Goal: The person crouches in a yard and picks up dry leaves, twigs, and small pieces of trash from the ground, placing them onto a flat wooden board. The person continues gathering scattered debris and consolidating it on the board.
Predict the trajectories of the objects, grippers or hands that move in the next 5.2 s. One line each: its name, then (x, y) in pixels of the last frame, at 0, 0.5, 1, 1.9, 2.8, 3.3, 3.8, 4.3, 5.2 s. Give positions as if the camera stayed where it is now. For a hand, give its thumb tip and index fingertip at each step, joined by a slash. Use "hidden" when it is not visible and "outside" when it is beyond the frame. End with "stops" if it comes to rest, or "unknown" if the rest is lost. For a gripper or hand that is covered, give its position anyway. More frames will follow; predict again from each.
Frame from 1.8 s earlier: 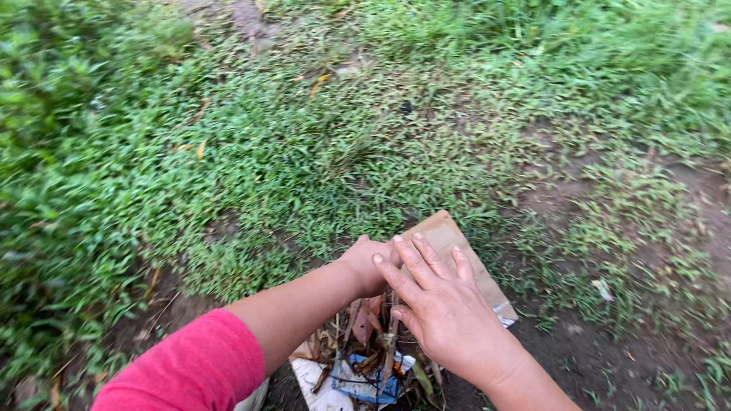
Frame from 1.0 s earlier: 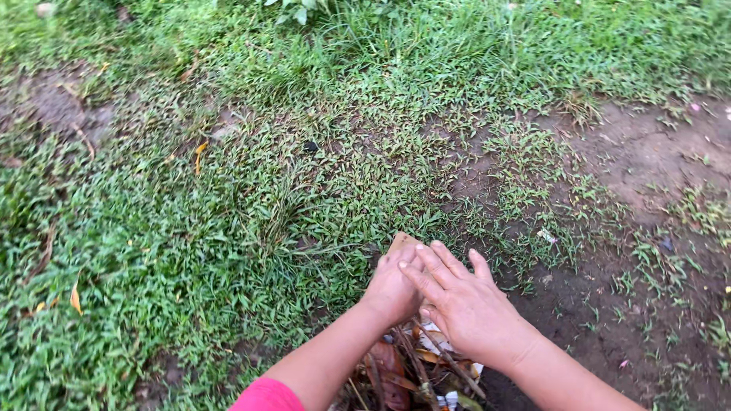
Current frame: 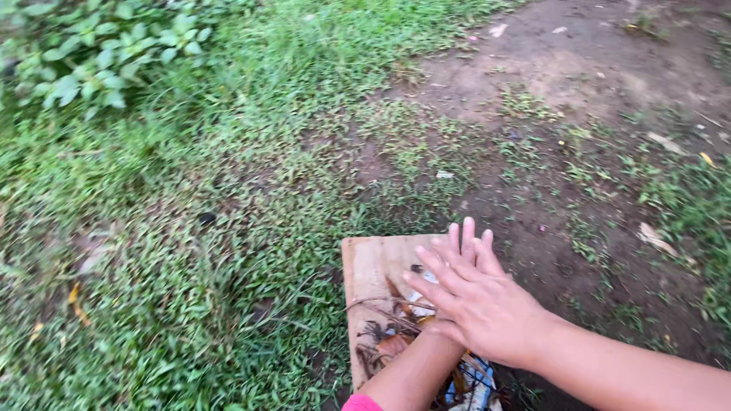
left hand: (495, 268)/(485, 231) (540, 333)/(538, 287) outside/(684, 393) outside outside outside outside outside outside
right hand: (432, 332)/(407, 271) outside/(472, 350) outside outside outside outside outside outside outside

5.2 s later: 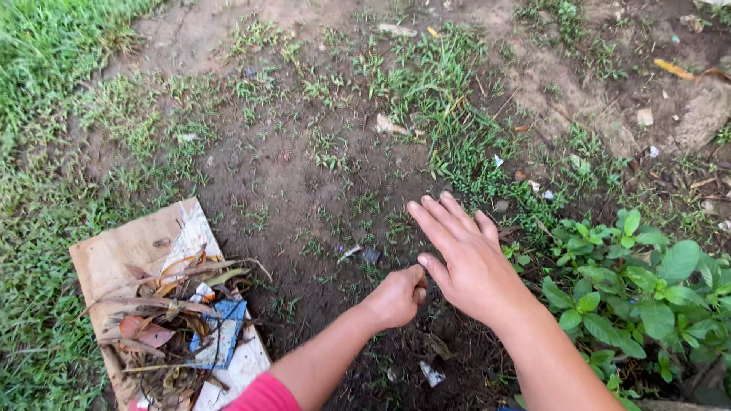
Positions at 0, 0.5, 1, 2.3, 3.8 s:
wooden board with debris pile: (171, 311) (171, 311) (171, 311) (205, 262) (155, 265)
thin dark wire: (418, 317) (298, 266) (172, 190) (437, 139) (437, 139)
left hand: (421, 294)/(422, 287) (325, 236)/(328, 228) (194, 217)/(195, 212) (155, 297)/(160, 303) (161, 299)/(168, 302)
right hand: (425, 259)/(412, 202) (365, 246)/(341, 199) (272, 230)/(232, 194) (235, 233)/(197, 201) (164, 262)/(113, 250)

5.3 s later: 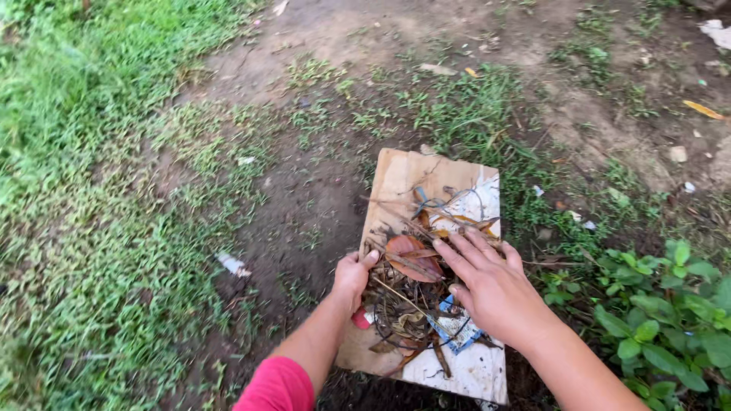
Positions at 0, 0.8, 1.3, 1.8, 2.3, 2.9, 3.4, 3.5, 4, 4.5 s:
wooden board with debris pile: (428, 274) (479, 288) (514, 308) (506, 316) (500, 297) (508, 283) (489, 269) (491, 271) (474, 271) (468, 262)
left hand: (377, 252)/(379, 255) (428, 274)/(405, 261) (441, 386)/(436, 301) (423, 382)/(457, 320) (407, 350)/(403, 286) (396, 329)/(397, 267) (378, 308)/(349, 299) (384, 308)/(364, 313) (415, 321)/(411, 325) (413, 311)/(409, 315)
right hand: (456, 293)/(438, 240) (499, 312)/(484, 257) (519, 325)/(502, 265) (531, 346)/(514, 282) (545, 343)/(531, 278) (580, 378)/(569, 305) (577, 369)/(563, 301) (572, 371)/(560, 303) (569, 382)/(553, 310) (561, 378)/(544, 307)

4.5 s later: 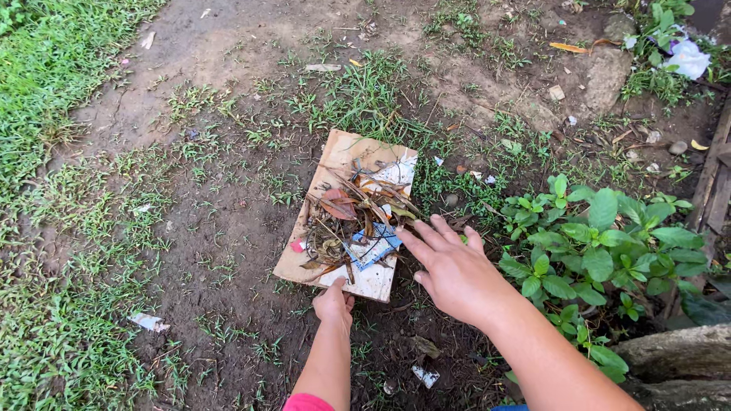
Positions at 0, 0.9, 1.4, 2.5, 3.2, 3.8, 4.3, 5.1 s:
wooden board with debris pile: (352, 215) (352, 218) (371, 228) (402, 166) (320, 173) (319, 166) stops
left hand: (341, 278)/(340, 283) (337, 279)/(327, 266) (332, 296)/(324, 278) (384, 216)/(376, 203) (314, 221)/(313, 219) (364, 186)/(356, 164) (308, 282)/(302, 276) (340, 275)/(336, 272)
right hand: (422, 277)/(399, 227) (421, 284)/(400, 232) (427, 310)/(420, 253) (462, 267)/(455, 213) (400, 259)/(389, 217) (427, 254)/(414, 213) (420, 272)/(405, 229) (402, 257)/(397, 213)

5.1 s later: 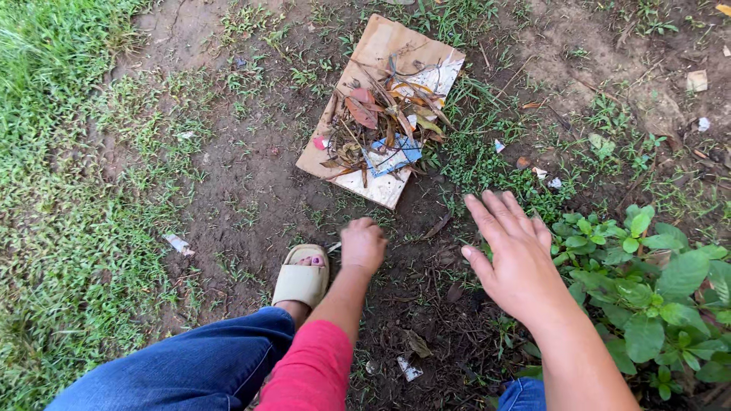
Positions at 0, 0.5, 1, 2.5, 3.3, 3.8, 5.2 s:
short dark twig: (436, 227) (436, 227) (394, 163) hidden hidden hidden hidden
left hand: (383, 241)/(379, 236) (414, 238)/(411, 237) (391, 188)/(380, 183) (372, 187)/(344, 190) (528, 250)/(539, 235) (595, 366)/(603, 347) (441, 208)/(440, 195)
right hand: (464, 250)/(469, 196) (470, 254)/(478, 200) (460, 255)/(466, 201) (473, 261)/(480, 203) (517, 256)/(521, 201) (549, 268)/(562, 211) (494, 255)/(499, 199)

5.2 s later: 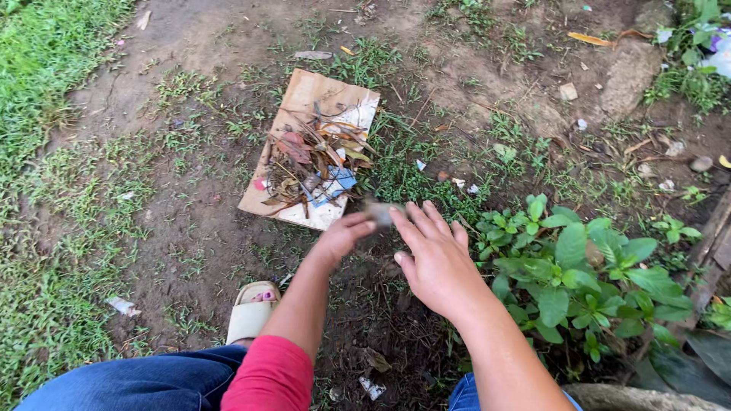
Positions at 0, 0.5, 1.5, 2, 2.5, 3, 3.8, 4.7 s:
pale gray-brown dry leaf: (383, 213) (315, 200) stops
left hand: (371, 229)/(371, 218) (307, 217)/(280, 189) (390, 127)/(366, 45) (440, 157)/(417, 95) (455, 187)/(444, 133) (456, 177)/(456, 132) (418, 157)/(419, 120) (417, 161)/(423, 122)
right hand: (399, 257)/(394, 210) (379, 260)/(369, 210) (380, 227)/(404, 177) (424, 229)/(442, 187) (438, 240)/(452, 207) (489, 220)/(498, 182) (542, 197)/(538, 161) (512, 197)/(518, 171)

